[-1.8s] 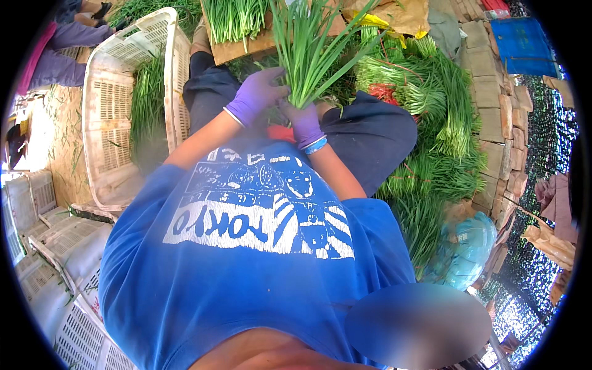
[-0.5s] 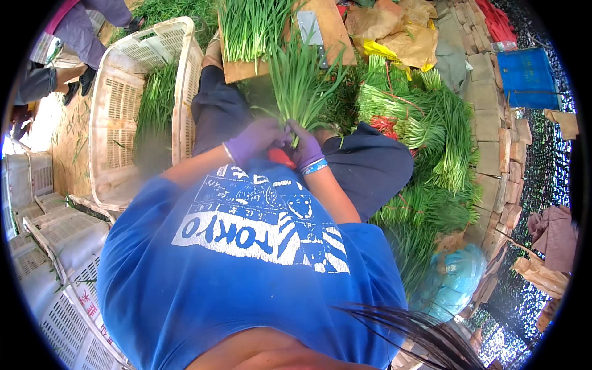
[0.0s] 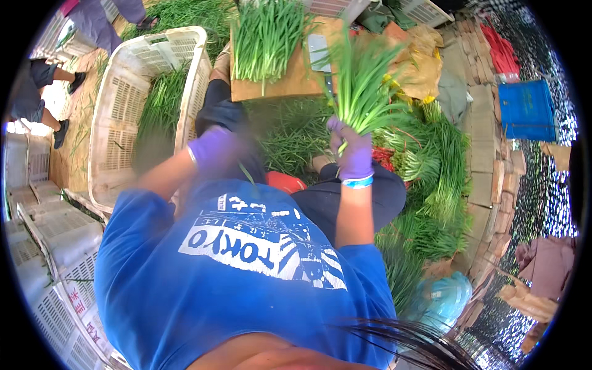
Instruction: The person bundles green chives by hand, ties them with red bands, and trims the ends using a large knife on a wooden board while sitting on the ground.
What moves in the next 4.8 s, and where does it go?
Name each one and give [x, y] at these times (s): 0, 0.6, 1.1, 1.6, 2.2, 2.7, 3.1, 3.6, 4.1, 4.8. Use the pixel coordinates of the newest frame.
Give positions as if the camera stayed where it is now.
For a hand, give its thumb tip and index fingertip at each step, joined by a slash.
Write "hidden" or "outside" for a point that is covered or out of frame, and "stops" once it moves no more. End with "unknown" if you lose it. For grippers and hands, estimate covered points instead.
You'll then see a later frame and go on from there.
small bunch of green chives: [361, 92] [256, 43] hidden hidden hidden hidden hidden hidden hidden hidden
large bundle of green chives: [266, 41] [266, 41] [281, 40] [282, 38] [280, 45] [280, 39] [273, 72] outside [294, 73] [284, 81]
left hand: [241, 160]/[252, 154] [261, 54]/[246, 43] [265, 54]/[259, 38] [266, 55]/[258, 38] [268, 54]/[252, 34] [268, 50]/[236, 37] [273, 99]/[259, 88] outside [280, 82]/[276, 62] [281, 71]/[275, 64]
right hand: [335, 123]/[333, 119] [244, 87]/[261, 76] [308, 57]/[315, 52] [308, 85]/[309, 87] [299, 80]/[303, 82] [303, 54]/[299, 68] [274, 98]/[263, 105] [305, 2]/outside [289, 106]/[290, 101] [301, 68]/[296, 72]

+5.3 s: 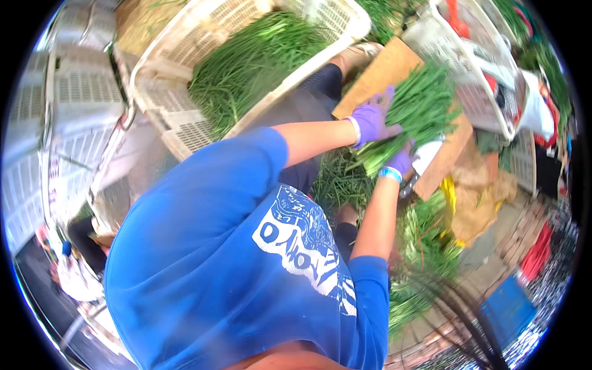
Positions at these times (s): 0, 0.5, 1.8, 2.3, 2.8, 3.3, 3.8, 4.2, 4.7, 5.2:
large bundle of green chives: [413, 116] [398, 134] stops
left hand: [396, 130]/[385, 89] [232, 101]/[235, 81] [356, 160]/[357, 168] [347, 154]/[350, 162] [358, 158]/[362, 163] [359, 152]/[361, 156] [336, 139]/[337, 130] [355, 139]/[371, 124] [357, 146]/[358, 139] [318, 191]/[319, 187]
right hand: [414, 142]/[412, 140] [378, 198]/[375, 198] [367, 199]/[366, 197] [350, 161]/[353, 160] [354, 169]/[353, 171] [327, 205]/[332, 198] [339, 165]/[339, 158] [393, 128]/[401, 116] [369, 109]/[375, 93] [371, 106]/[375, 91]

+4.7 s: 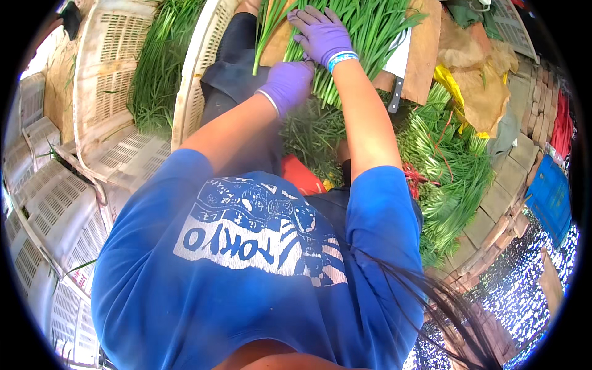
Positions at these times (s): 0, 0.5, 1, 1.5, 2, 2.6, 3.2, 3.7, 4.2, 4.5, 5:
large bundle of green chives: [353, 41] [353, 41] [353, 41] [349, 30] [343, 41] [334, 46] [340, 39] [353, 7] [345, 10] [338, 70] [338, 70]
left hand: [309, 82]/[306, 73] [288, 152]/[288, 148] [263, 21]/[242, 21] [294, 38]/[281, 28] [345, 33]/[321, 20] [301, 24]/[286, 13] [296, 82]/[302, 77] [321, 89]/[319, 86] [295, 109]/[301, 89] [338, 100]/[345, 78] [309, 142]/[305, 145]
right hand: [300, 35]/[296, 16] [298, 32]/[294, 14] [405, 63]/[409, 60] [373, 59]/[372, 57] [348, 33]/[355, 44] [342, 38]/[384, 36] [306, 27]/[360, 12] [311, 36]/[367, 20] [323, 28]/[385, 14] [363, 58]/[359, 22] [321, 70]/[318, 39]

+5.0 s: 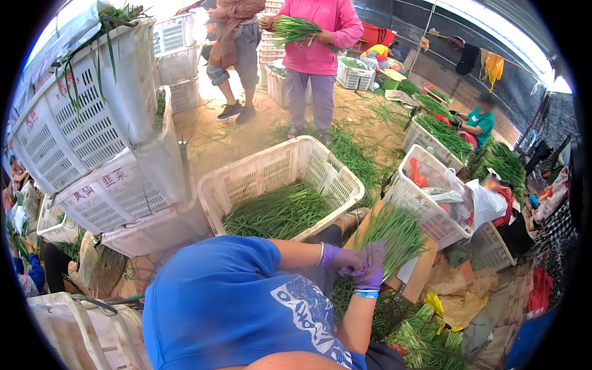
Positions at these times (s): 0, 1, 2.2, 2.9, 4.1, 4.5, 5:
left hand: [362, 273]/[358, 276] [338, 293]/[341, 290] [350, 292]/[369, 287] [340, 299]/[349, 292] [262, 253]/[260, 253] [258, 265]/[253, 256] [245, 245]/[245, 247]
right hand: [379, 247]/[378, 241] [315, 280]/[325, 268] [344, 292]/[349, 290] [339, 294]/[337, 292] [375, 268]/[368, 269] [372, 277]/[365, 276] [368, 285]/[361, 284]

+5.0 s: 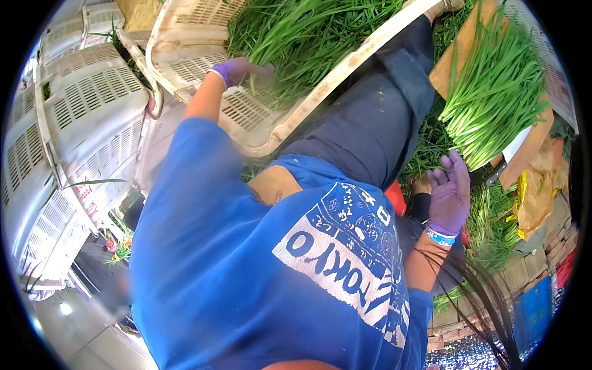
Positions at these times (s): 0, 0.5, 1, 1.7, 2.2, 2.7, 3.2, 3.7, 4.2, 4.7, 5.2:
handful of long green chives: [282, 39] [443, 199] [464, 296] [490, 289] [481, 316] [486, 300] [485, 292] [468, 289] [447, 318] [430, 332] [435, 314]
left hand: [266, 74]/[270, 71] [363, 231]/[366, 219] [420, 247]/[418, 239] [463, 295]/[491, 290] [428, 222]/[425, 216] [466, 262]/[470, 256] [467, 183]/[462, 186] [456, 238]/[453, 236] [431, 164]/[446, 154] [418, 303]/[426, 319] [415, 297]/[421, 300]
right hand: [464, 171]/[455, 154] [441, 263]/[449, 179] [474, 329]/[477, 318] [485, 302]/[494, 295] [490, 349]/[496, 341] [494, 334]/[500, 327] [493, 322]/[498, 314] [477, 328]/[483, 318] [453, 354]/[458, 346] [442, 357]/[443, 355] [454, 344]/[456, 336]

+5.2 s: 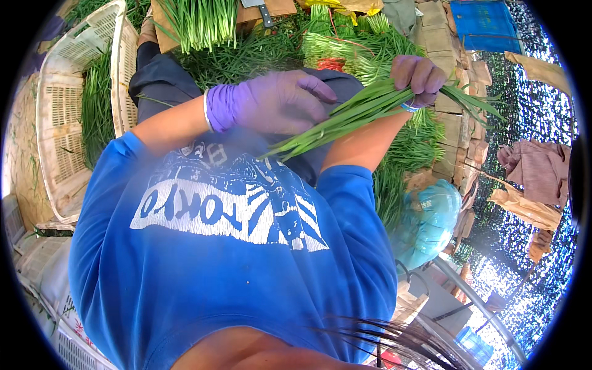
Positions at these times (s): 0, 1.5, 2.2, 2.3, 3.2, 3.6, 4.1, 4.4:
large bundle of green chives: [202, 17] [202, 17] [202, 17] outside outside stops
handful of long green chives: [363, 109] [351, 109] outside hidden hidden hidden hidden hidden
left hand: [308, 127]/[320, 121] [278, 85]/[288, 50] [205, 21]/[192, 15] [210, 24]/[189, 15] [166, 41]/[147, 34] [181, 3]/outside outside outside
right hand: [438, 94]/[427, 91] [439, 91]/[437, 89] outside/[258, 2] [250, 25]/[247, 31] [205, 77]/[200, 81] [222, 92]/[214, 96] [229, 93]/[221, 95] [188, 41]/[186, 35]

